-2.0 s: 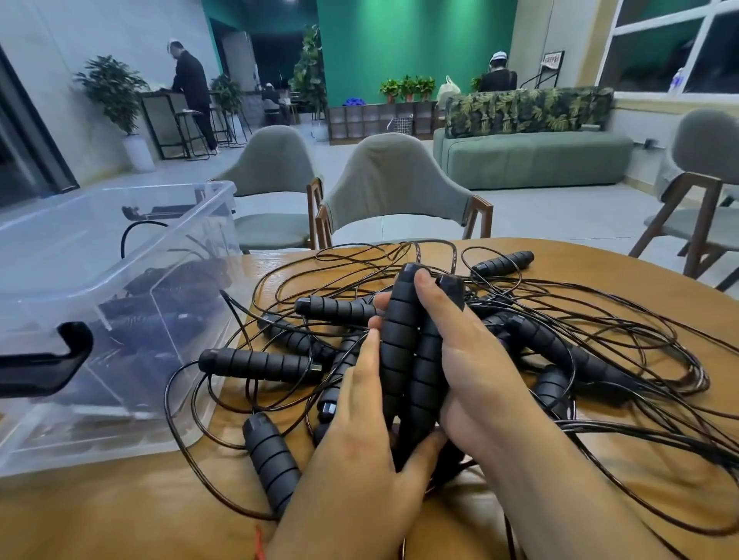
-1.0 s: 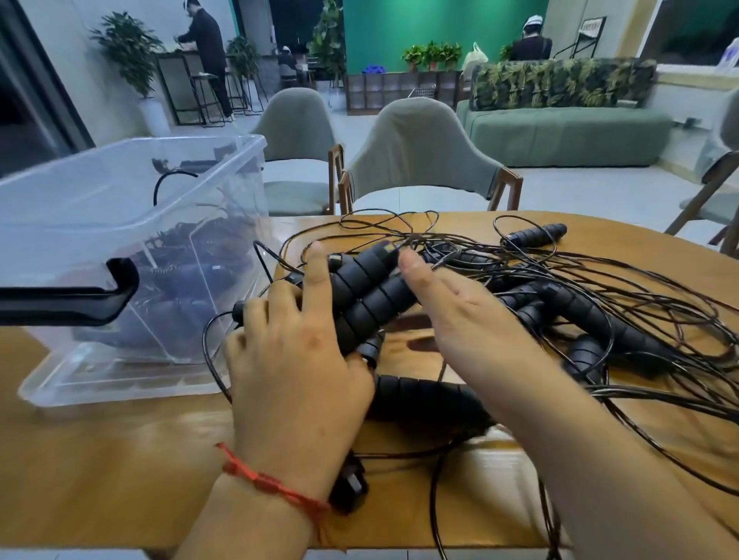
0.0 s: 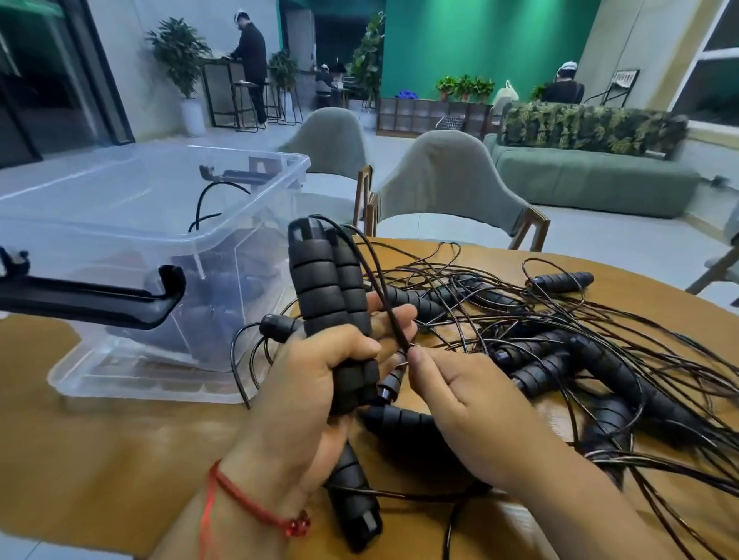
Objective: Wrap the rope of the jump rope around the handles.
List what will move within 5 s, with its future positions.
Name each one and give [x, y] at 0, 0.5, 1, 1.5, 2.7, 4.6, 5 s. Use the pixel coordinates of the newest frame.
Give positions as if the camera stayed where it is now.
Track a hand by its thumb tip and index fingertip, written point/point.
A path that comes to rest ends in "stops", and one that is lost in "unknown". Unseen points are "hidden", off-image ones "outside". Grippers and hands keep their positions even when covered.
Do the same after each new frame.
black jump rope with foam handles: [335, 314] [312, 312] [335, 315] [403, 364] [333, 314] hidden [394, 318]
left hand: [378, 356]/[404, 314] [361, 309]/[355, 312] [367, 294]/[328, 243] [449, 374]/[432, 298] [314, 311]/[357, 337] unknown
right hand: [412, 351]/[428, 403] [445, 377]/[472, 392] [470, 352]/[486, 359] [431, 335]/[445, 338] [374, 378]/[380, 384] unknown

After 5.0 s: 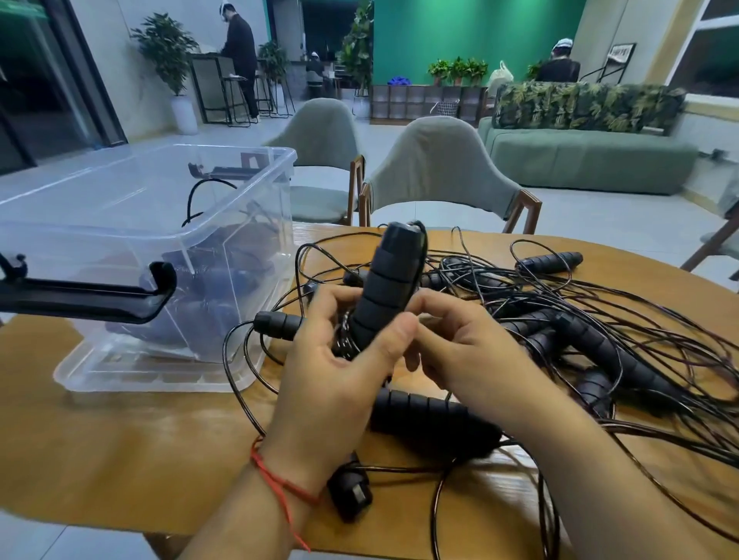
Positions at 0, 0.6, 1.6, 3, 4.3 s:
black jump rope with foam handles: [376, 303] [321, 310] [390, 369] [419, 409] [344, 304]
left hand: [408, 328]/[384, 310] [318, 278]/[349, 293] [392, 310]/[436, 349] [408, 399]/[431, 341] [342, 301]/[334, 269]
right hand: [401, 317]/[392, 329] [394, 363]/[432, 375] [391, 340]/[401, 335] [416, 365]/[426, 366] [368, 342]/[372, 346]

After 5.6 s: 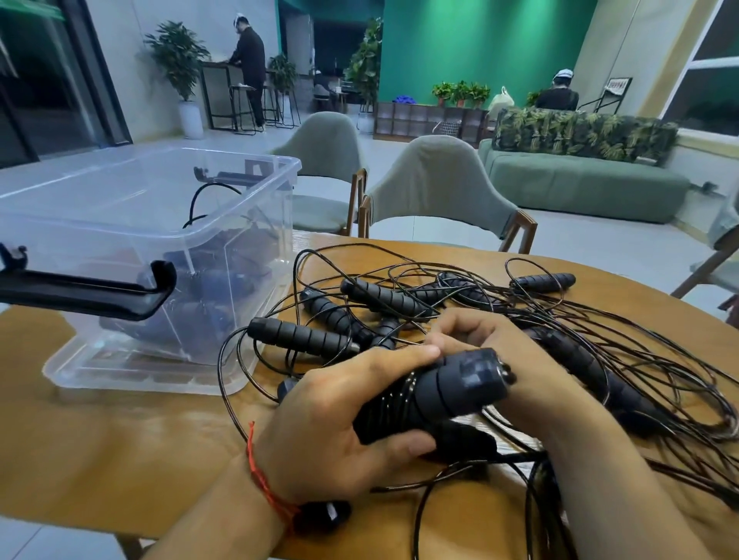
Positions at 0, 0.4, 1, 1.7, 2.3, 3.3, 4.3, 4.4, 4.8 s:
black jump rope with foam handles: [416, 395] [360, 325] [323, 298] [363, 331] [422, 413] [359, 330] [339, 311] [340, 310] [353, 317]
left hand: [428, 425]/[426, 340] [363, 338]/[365, 320] [337, 299]/[324, 268] [374, 369]/[373, 300] [436, 432]/[447, 362] [371, 343]/[367, 292] [358, 321]/[318, 264] [360, 325]/[318, 263] [364, 343]/[339, 276]
right hand: [429, 346]/[432, 355] [404, 317]/[402, 358] [366, 347]/[384, 371] [365, 367]/[402, 383] [448, 379]/[469, 382] [414, 299]/[405, 338] [379, 326]/[364, 325] [374, 331]/[362, 327] [367, 340]/[383, 372]

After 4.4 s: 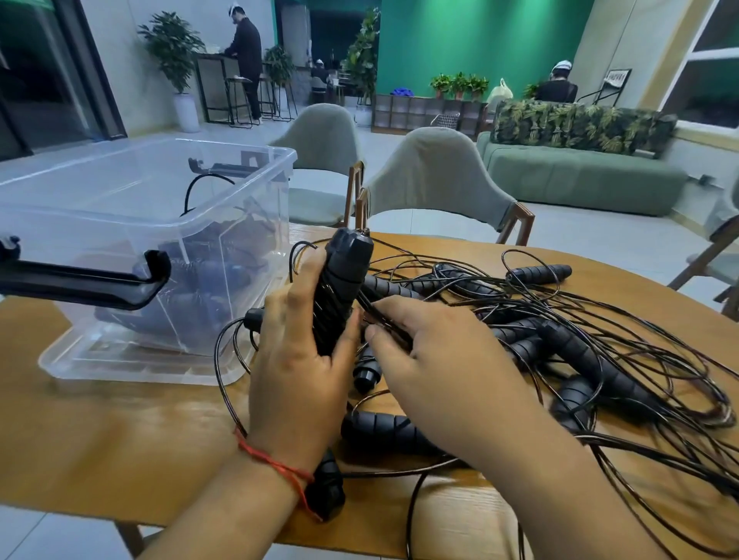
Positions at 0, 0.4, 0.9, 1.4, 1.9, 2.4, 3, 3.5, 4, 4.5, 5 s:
black jump rope with foam handles: [335, 300] [348, 306] [351, 324] [377, 391] [403, 365] [345, 311] [322, 308] [349, 296] [373, 304] [375, 276] [222, 136]
left hand: [355, 314]/[312, 253] [359, 333]/[335, 267] [381, 322]/[359, 279] [399, 420]/[417, 348] [413, 381]/[433, 324] [325, 284]/[372, 307] [299, 274]/[358, 290] [346, 289]/[341, 244] [390, 330]/[350, 255] [352, 329]/[346, 244] [163, 242]/[131, 154]
right hand: [369, 320]/[357, 317] [362, 329]/[378, 360] [391, 303]/[382, 339] [404, 352]/[441, 380] [438, 343]/[410, 366] [427, 298]/[390, 281] [420, 305]/[383, 284] [387, 299]/[363, 271] [380, 291]/[366, 275] [331, 281]/[367, 247] [164, 124]/[202, 100]

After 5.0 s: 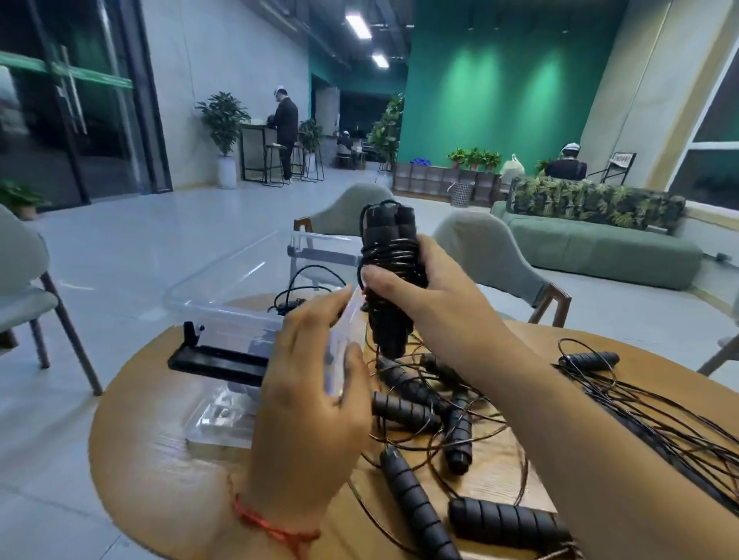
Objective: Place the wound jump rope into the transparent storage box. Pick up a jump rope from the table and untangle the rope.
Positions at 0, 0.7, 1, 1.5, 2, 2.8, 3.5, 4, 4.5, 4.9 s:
black jump rope with foam handles: [390, 271] [276, 312] [284, 320] [284, 337] [284, 346] [296, 329] [296, 329] hidden hidden hidden
left hand: [355, 352]/[350, 294] [211, 360]/[231, 290] [215, 361]/[232, 288] [218, 362]/[236, 299] [223, 358]/[236, 299] [232, 354]/[238, 296] [419, 394]/[456, 347] [466, 438]/[476, 404] [486, 444]/[488, 420] [475, 430]/[476, 399]
right hand: [367, 271]/[380, 247] [262, 317]/[255, 313] [274, 341]/[270, 349] [268, 349]/[260, 335] [272, 311]/[266, 313] [303, 302]/[280, 295] [520, 354]/[505, 325] [653, 422]/[651, 388] [637, 412]/[632, 406] [638, 406]/[631, 390]

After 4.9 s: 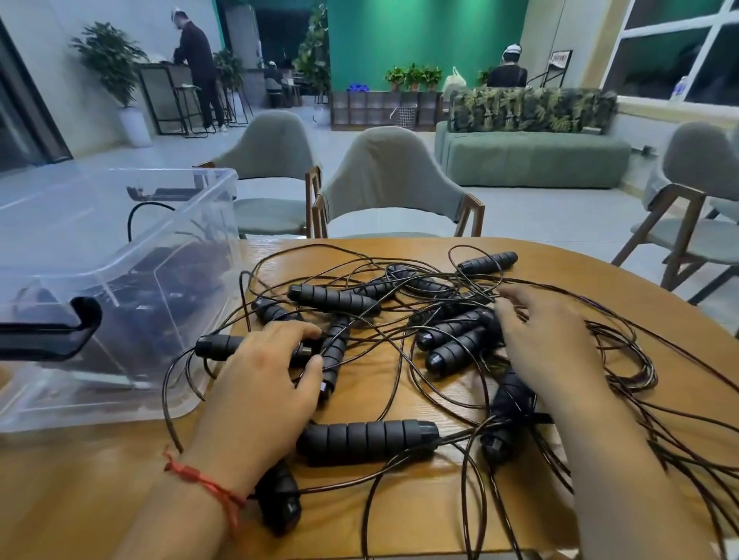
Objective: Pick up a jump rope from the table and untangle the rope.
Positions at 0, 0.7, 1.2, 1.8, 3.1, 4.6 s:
black jump rope with foam handles: [499, 318] [458, 295] [494, 324] [507, 324] [507, 330] outside
left hand: [319, 357]/[322, 324] [315, 351]/[324, 316] [330, 354]/[344, 344] [321, 366]/[330, 347] [297, 374]/[310, 350] outside
right hand: [499, 299]/[498, 285] [451, 260]/[428, 262] [377, 343]/[355, 331] [527, 320]/[521, 323] [523, 303]/[514, 315] outside

